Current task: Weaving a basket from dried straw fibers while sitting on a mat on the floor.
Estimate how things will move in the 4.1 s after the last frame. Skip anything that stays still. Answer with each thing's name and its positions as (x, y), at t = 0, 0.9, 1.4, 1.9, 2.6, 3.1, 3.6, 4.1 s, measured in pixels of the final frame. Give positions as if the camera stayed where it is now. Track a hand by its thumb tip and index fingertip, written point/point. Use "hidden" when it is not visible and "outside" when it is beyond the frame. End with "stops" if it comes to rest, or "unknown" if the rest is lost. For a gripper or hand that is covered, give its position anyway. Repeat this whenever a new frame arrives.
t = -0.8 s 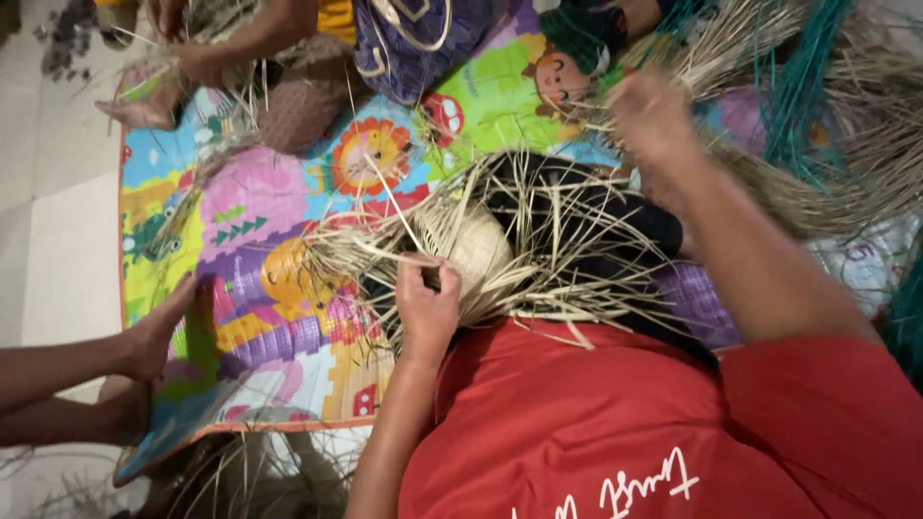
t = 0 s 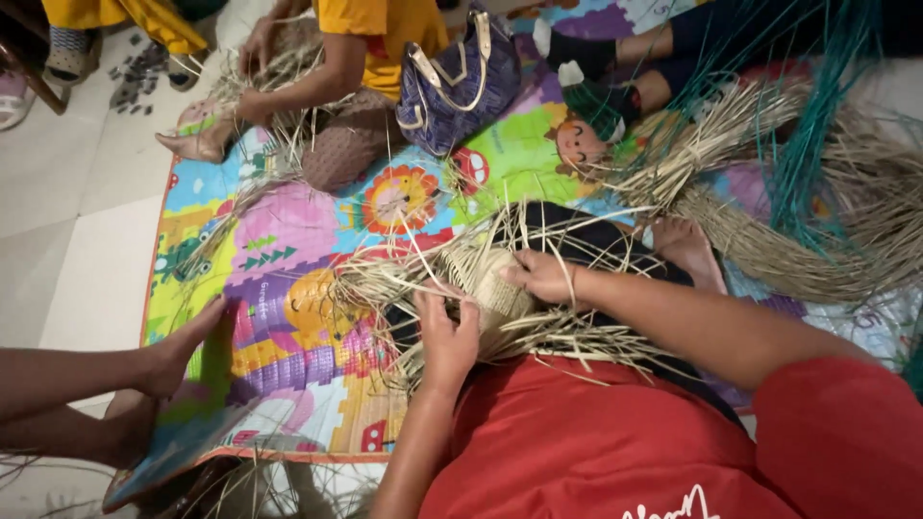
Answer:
partly woven straw basket: (486, 280) (492, 297) (487, 299) (487, 300) (483, 294) stops
left hand: (472, 300)/(460, 293) (497, 349)/(468, 305) (489, 346)/(457, 302) (478, 338)/(448, 292) (477, 333)/(448, 288) (476, 333)/(448, 288) (430, 322)/(438, 318) (446, 363)/(443, 369)
right hand: (494, 277)/(503, 271) (524, 306)/(526, 270) (513, 310)/(514, 265) (529, 324)/(536, 320) (512, 306)/(498, 281) (486, 332)/(508, 333) (490, 322)/(508, 328) (490, 325)/(507, 330)

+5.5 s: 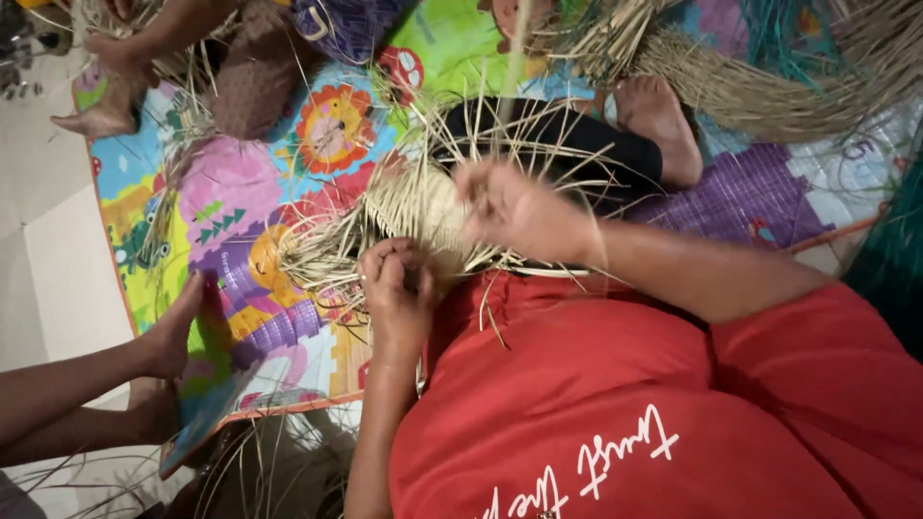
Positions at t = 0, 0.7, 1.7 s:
partly woven straw basket: (430, 216) (418, 222) (409, 214)
right hand: (475, 246)/(462, 207) (579, 149)/(570, 135) (431, 254)/(426, 245)

